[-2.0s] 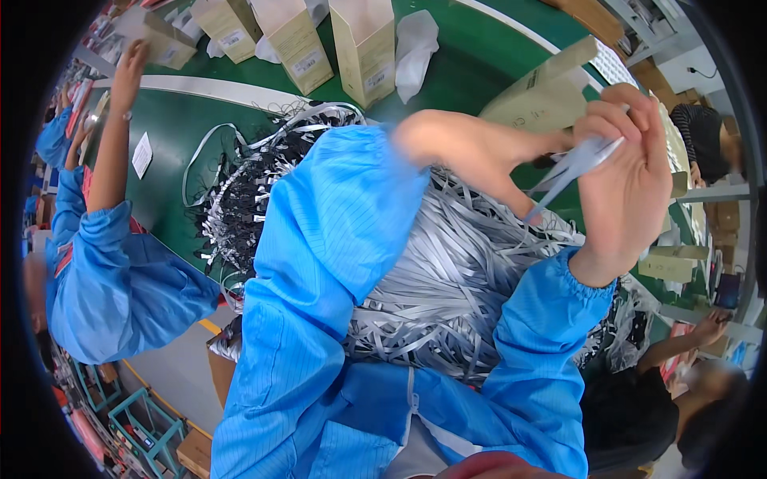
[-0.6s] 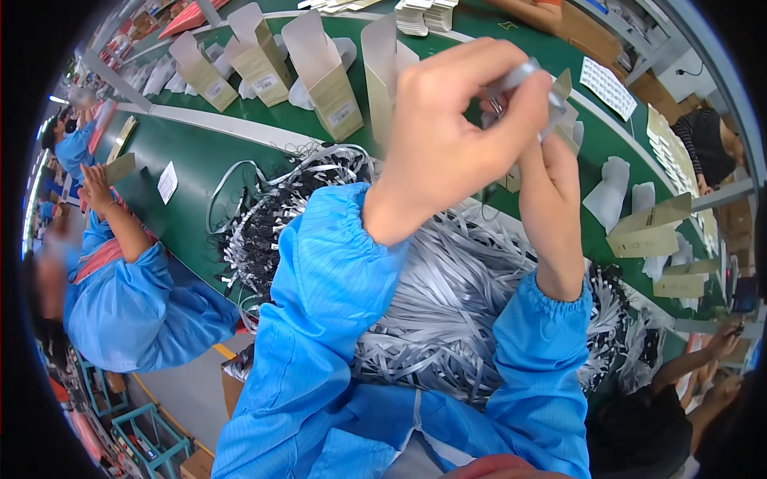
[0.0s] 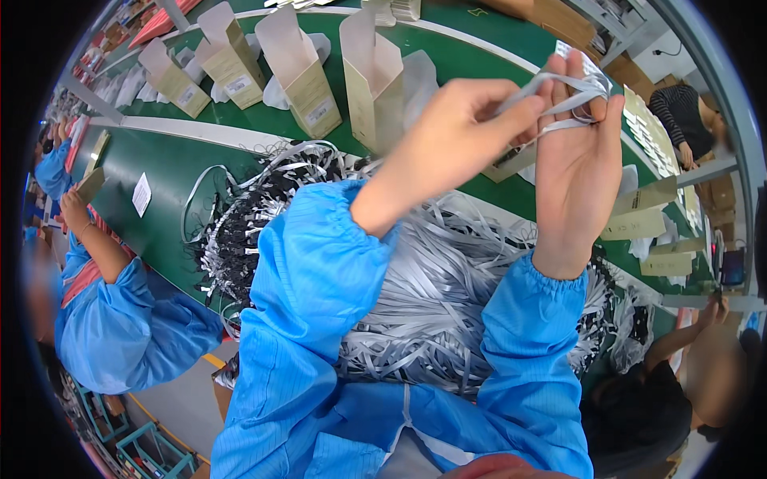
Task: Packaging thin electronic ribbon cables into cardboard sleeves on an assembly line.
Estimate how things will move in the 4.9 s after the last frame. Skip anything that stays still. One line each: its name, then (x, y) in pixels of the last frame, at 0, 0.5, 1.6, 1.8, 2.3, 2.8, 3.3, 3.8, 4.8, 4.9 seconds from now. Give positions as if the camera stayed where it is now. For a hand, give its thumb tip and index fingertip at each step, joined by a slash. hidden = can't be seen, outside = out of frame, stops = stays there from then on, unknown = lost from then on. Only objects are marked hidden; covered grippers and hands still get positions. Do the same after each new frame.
silver ribbon lanyard: (566, 96) (610, 146) (602, 152) (591, 144) (553, 121) (496, 94) hidden hidden hidden hidden
silver ribbon lanyard: hidden hidden hidden hidden hidden hidden hidden hidden (532, 142) (571, 153)
beige cardboard box: (513, 162) (513, 162) (543, 160) (541, 185) (611, 204) stops
beige cardboard box: (374, 86) (374, 86) (425, 110) (444, 109) (471, 150) (456, 149) (457, 140) (558, 161) stops
left hand: (544, 114)/(532, 133) (565, 194)/(546, 181) (418, 51)/(415, 39) (434, 70)/(427, 58) (464, 125)/(462, 113) (466, 108)/(475, 93) (424, 108)/(439, 95) (408, 157)/(414, 153) (503, 186)/(508, 85) (539, 226)/(539, 160)
right hand: (633, 97)/(591, 61) (641, 119)/(606, 143) (585, 139)/(585, 136) (568, 175)/(571, 173) (623, 136)/(623, 134) (484, 89)/(493, 85) (466, 114)/(477, 106) (479, 103)/(488, 84) (623, 112)/(558, 94) (634, 128)/(579, 109)

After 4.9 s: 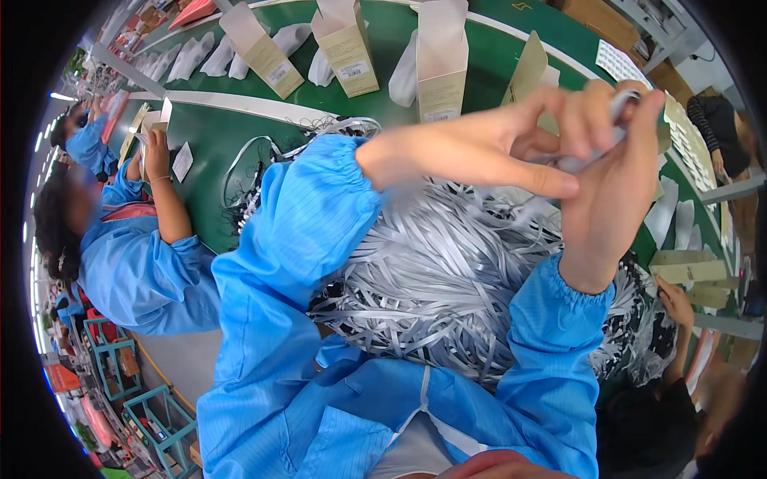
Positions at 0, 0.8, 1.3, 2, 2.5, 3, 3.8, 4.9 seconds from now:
silver ribbon lanyard: (605, 126) (476, 123) (488, 124) (558, 129) hidden hidden hidden hidden
silver ribbon lanyard: hidden hidden hidden hidden hidden hidden (433, 103) (504, 149)
beige cardboard box: (441, 69) (441, 69) (441, 69) (441, 69) (486, 102) (499, 118) (620, 171) (620, 171)
left hand: (575, 196)/(577, 136) (473, 94)/(476, 119) (482, 132)/(477, 124) (484, 114)/(458, 61) (482, 145)/(468, 92) (460, 169)/(463, 125) (433, 74)/(445, 100) (474, 156)/(453, 188)
right hand: (664, 102)/(610, 81) (434, 140)/(451, 112) (501, 86)/(507, 111) (644, 100)/(590, 97) (465, 84)/(482, 74) (497, 91)/(508, 56) (422, 150)/(422, 89) (569, 53)/(547, 74)

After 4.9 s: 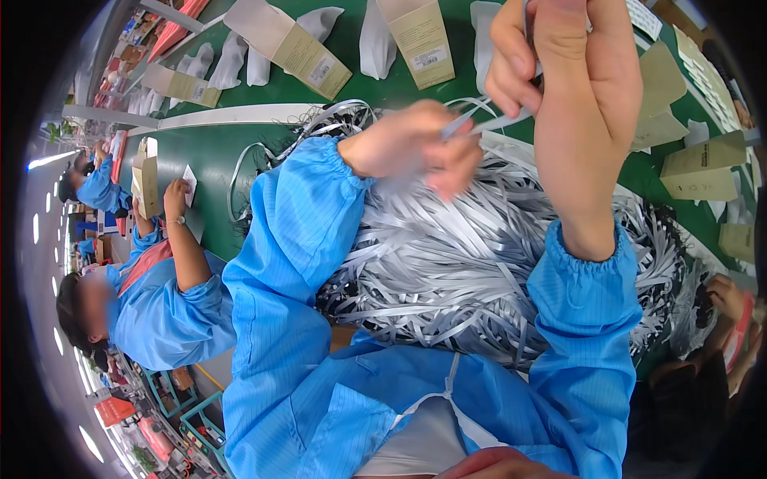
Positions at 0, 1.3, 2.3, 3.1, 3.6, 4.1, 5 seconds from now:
silver ribbon lanyard: (494, 117) hidden (709, 170) (659, 178) (689, 92) (548, 36) (543, 43)
beige cardboard box: (419, 42) (419, 42) (419, 42) (558, 76) (570, 70) (533, 69) (530, 79)
left hand: (462, 129)/(446, 171) (311, 67)/(320, 88) (454, 98)/(450, 93) (513, 109)/(495, 54) (534, 141)/(517, 66) (536, 135)/(509, 65) (536, 139)/(508, 66)
right hand: outside/(530, 3) (361, 180)/(369, 160) unknown

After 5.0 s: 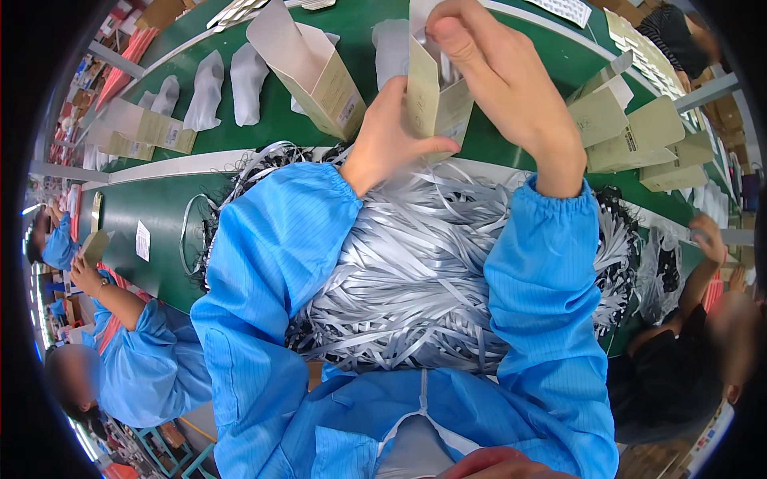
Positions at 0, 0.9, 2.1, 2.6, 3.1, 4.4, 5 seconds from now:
silver ribbon lanyard: hidden hidden (399, 66) (509, 91) (370, 109) (564, 50) (438, 47)
beige cardboard box: (436, 98) (526, 90) (612, 107) stops
beige cardboard box: (318, 84) (318, 84) (318, 84) (318, 84) (318, 84) (318, 84) (429, 87)
left hand: (455, 152)/(423, 87) (421, 187)/(436, 165) (284, 34)/(318, 23) (478, 114)/(496, 156) (341, 27)/(372, 93) (478, 118)/(463, 30) (452, 113)/(402, 23)
right hand: (432, 35)/(444, 29) (538, 32)/(557, 14) (466, 94)/(401, 108) (562, 25)/(554, 40) (360, 239)/(374, 160) (579, 13)/(557, 5) (429, 31)/(432, 23)

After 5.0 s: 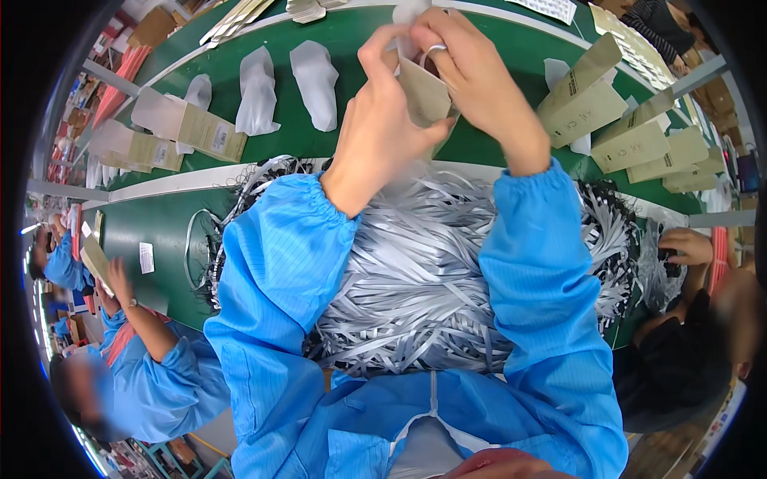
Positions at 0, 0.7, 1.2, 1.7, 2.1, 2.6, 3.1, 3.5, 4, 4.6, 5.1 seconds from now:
silver ribbon lanyard: hidden hidden hidden (301, 83) (477, 108) (408, 84) (477, 123) (415, 66) (413, 82) (405, 102) (377, 122)
beige cardboard box: (425, 93) (452, 109) (569, 106) stops
beige cardboard box: (198, 126) (198, 126) (198, 126) (198, 126) (198, 126) (198, 126) (198, 126) (198, 126) (198, 126) (198, 126) (288, 103)
left hand: (448, 117)/(396, 33) (433, 129)/(409, 53) (405, 133)/(406, 121) (230, 26)/outside (265, 23)/outside (368, 108)/outside (475, 191)/(487, 160) outside/(444, 8) (356, 28)/(444, 52) outside (243, 59)/(239, 50)
right hand: (422, 39)/(425, 32) (471, 90)/(464, 67) (514, 24)/(524, 1) (368, 183)/(346, 187) (509, 51)/(466, 58) (473, 117)/(488, 128) (503, 51)/(497, 60) (494, 64)/(479, 58) (420, 93)/(394, 43) (450, 79)/(434, 62) (419, 87)/(401, 68)

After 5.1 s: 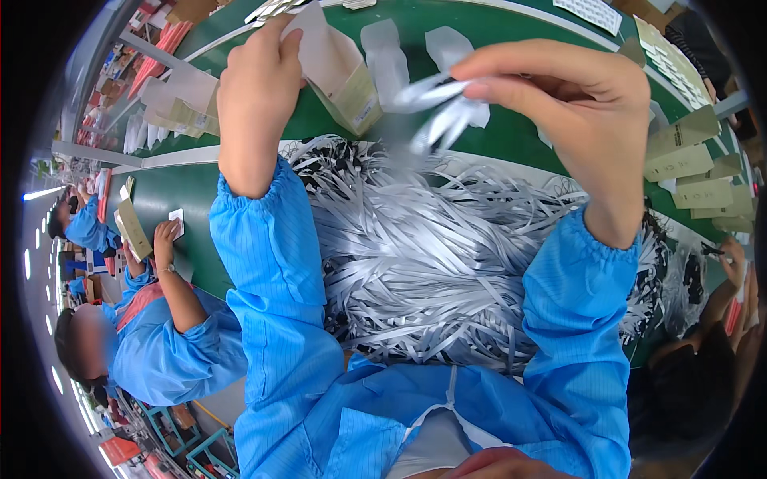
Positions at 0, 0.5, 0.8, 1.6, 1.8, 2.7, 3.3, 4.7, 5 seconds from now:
silver ribbon lanyard: (441, 108) (376, 82) (371, 78) (358, 68) (372, 63) hidden hidden hidden hidden
silver ribbon lanyard: hidden hidden hidden hidden hidden hidden (435, 59) (626, 93) (577, 85)
beige cardboard box: (342, 81) (357, 81) (381, 101) (375, 91) (382, 81) (476, 42) stops
left hand: (297, 33)/(292, 25) (323, 38)/(320, 26) (371, 44)/(357, 28) (330, 27)/(310, 22) (323, 26)/(314, 30) (448, 174)/(466, 166) (398, 26)/(426, 9) (522, 186)/(529, 178) (472, 148)/(485, 142)
right hand: (486, 79)/(469, 58) (401, 72)/(377, 55) (398, 97)/(383, 86) (374, 78)/(372, 69) (421, 304)/(417, 294) (571, 248)/(536, 193) (394, 118)/(354, 49) (673, 9)/(648, 22) (695, 43)/(639, 3)

